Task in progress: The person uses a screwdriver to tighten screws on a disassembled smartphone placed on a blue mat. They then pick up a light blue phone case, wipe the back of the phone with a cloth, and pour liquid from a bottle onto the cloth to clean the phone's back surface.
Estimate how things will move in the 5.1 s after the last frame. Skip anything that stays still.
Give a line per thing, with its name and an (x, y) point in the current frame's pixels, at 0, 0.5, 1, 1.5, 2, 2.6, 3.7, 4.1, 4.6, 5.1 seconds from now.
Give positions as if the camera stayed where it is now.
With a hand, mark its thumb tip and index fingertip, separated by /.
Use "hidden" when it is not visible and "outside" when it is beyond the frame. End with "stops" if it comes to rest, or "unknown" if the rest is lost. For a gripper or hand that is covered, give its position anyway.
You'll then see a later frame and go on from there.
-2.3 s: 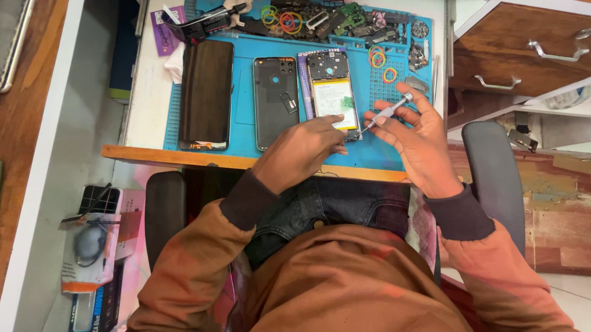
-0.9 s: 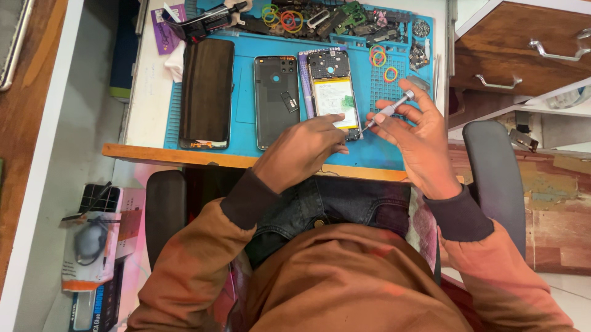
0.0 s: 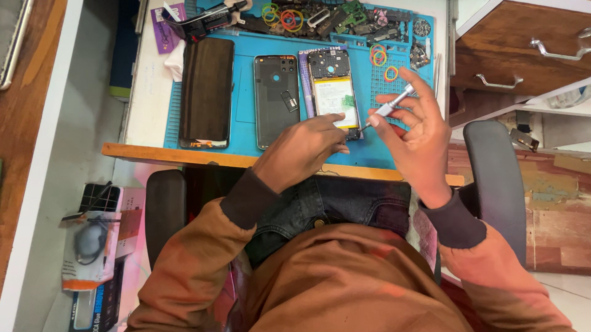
silver precision screwdriver: (386, 109) (367, 126) (369, 121) (370, 121) (364, 129) (366, 126) (370, 119) (374, 119) (372, 122) (385, 112)
left hand: (342, 151)/(342, 140) (337, 150)/(343, 141) (339, 150)/(342, 139) (339, 150)/(341, 140) (334, 148)/(343, 140) (336, 149)/(338, 141) (330, 147)/(329, 142) (330, 147)/(331, 143) (330, 146)/(330, 137) (324, 136)/(327, 128)
right hand: (374, 121)/(404, 70) (369, 129)/(367, 105) (377, 124)/(370, 97) (372, 131)/(373, 101) (379, 134)/(361, 117) (377, 131)/(369, 109) (366, 128)/(377, 87) (364, 131)/(409, 84) (361, 135)/(405, 83) (373, 121)/(413, 72)

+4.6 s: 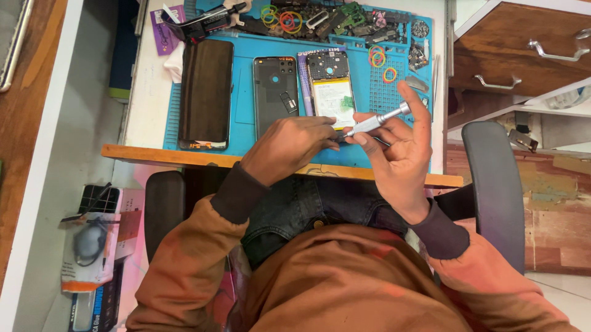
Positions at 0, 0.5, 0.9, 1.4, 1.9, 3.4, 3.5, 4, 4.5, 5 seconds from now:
silver precision screwdriver: (371, 123) (384, 113) (378, 115) (375, 116) (358, 128) (358, 126) (360, 127) (357, 127) (368, 124) (367, 124)
left hand: (329, 147)/(330, 138) (324, 137)/(327, 129) (320, 138)/(322, 134) (323, 138)/(321, 133) (325, 139)/(321, 134) (328, 141)/(322, 134) (328, 141)/(322, 134) (327, 141)/(321, 133) (327, 144)/(322, 139) (329, 146)/(325, 140)
right hand: (360, 136)/(404, 84) (372, 122)/(412, 73) (368, 123)/(402, 75) (365, 125)/(395, 74) (365, 134)/(360, 102) (362, 130)/(362, 97) (354, 137)/(364, 97) (353, 133)/(359, 99) (358, 134)/(383, 89) (358, 134)/(397, 85)

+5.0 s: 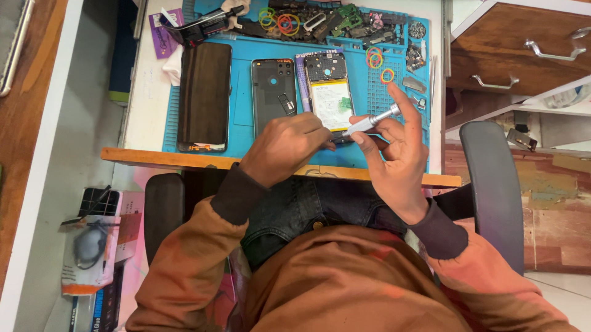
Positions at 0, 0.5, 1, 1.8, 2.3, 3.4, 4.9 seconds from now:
silver precision screwdriver: (365, 124) (366, 120) (365, 121) (364, 121) (370, 118) (364, 114) (365, 111)
left hand: (327, 147)/(324, 142) (322, 142)/(316, 139) (315, 135)/(317, 133) (314, 136)/(316, 132) (316, 136)/(316, 132) (319, 136)/(316, 133) (312, 135)/(314, 133)
right hand: (356, 135)/(395, 85) (359, 130)/(392, 81) (358, 129)/(391, 80) (354, 130)/(388, 80) (362, 124)/(388, 80) (352, 119)/(376, 78) (347, 115)/(375, 71)

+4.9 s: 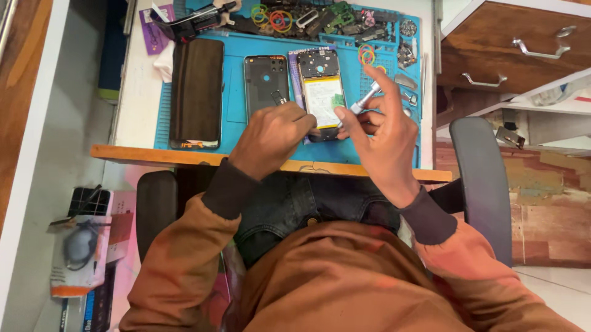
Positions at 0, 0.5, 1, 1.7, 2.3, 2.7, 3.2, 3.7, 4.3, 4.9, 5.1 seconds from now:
silver precision screwdriver: (357, 107) (356, 109) (353, 111) (359, 111) (358, 110) (356, 111) (356, 111) (356, 111) (353, 112) (339, 127) (337, 128)
left hand: (306, 132)/(308, 130) (307, 131)/(306, 130) (308, 131)/(308, 130) (307, 131)/(308, 131) (311, 134)/(310, 132) (315, 147)/(316, 141) (316, 150)/(319, 146) (321, 155)/(319, 142) (321, 153)/(317, 143) (307, 123)/(306, 120) (306, 123)/(305, 120)
right hand: (340, 112)/(367, 68) (337, 115)/(365, 67) (334, 118)/(361, 70) (348, 118)/(376, 70) (349, 116)/(375, 68) (347, 117)/(372, 70) (346, 117)/(371, 71) (346, 118)/(372, 71) (344, 119)/(368, 71) (333, 138)/(333, 105) (347, 134)/(334, 109)

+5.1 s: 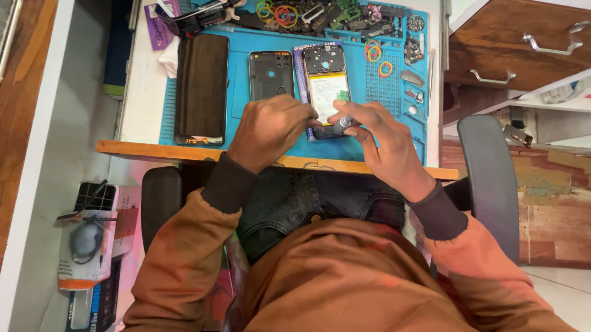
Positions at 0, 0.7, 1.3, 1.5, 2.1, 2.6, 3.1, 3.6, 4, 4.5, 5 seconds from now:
silver precision screwdriver: (342, 124) (343, 123) (359, 112) (359, 112) (358, 112) (361, 111) (362, 110) (369, 107) (367, 109) (361, 108) (360, 107)
left hand: (311, 120)/(309, 116) (319, 132)/(314, 131) (330, 146)/(321, 136) (331, 146)/(322, 136) (330, 145)/(324, 135) (330, 147)/(321, 138) (330, 145)/(325, 137) (325, 141)/(326, 133) (324, 140)/(328, 131) (306, 121)/(316, 111) (308, 120)/(315, 112)
right hand: (352, 132)/(339, 105) (339, 133)/(339, 99) (353, 124)/(386, 70) (353, 123)/(387, 68) (353, 123)/(384, 70) (354, 123)/(386, 70) (356, 120)/(386, 69) (362, 117)/(400, 71) (360, 118)/(397, 72) (357, 115)/(386, 69) (355, 117)/(381, 68)

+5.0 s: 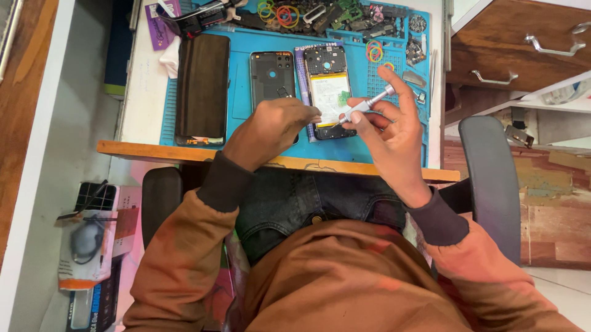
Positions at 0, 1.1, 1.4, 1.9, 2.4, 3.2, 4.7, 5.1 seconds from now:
silver precision screwdriver: (361, 108) (348, 109) (348, 109) (347, 110) (350, 109) (342, 113) (326, 123) (326, 122)
left hand: (309, 120)/(316, 113) (303, 132)/(307, 128) (302, 133)/(310, 129) (307, 136)/(313, 128) (304, 136)/(307, 130) (300, 133)/(310, 127) (296, 127)/(308, 122) (296, 129)/(306, 125)
right hand: (357, 118)/(383, 69) (346, 119)/(370, 67) (345, 118)/(369, 67) (343, 120)/(368, 69) (345, 119)/(374, 66) (337, 123)/(363, 70) (339, 127)/(324, 99) (337, 126)/(319, 101)

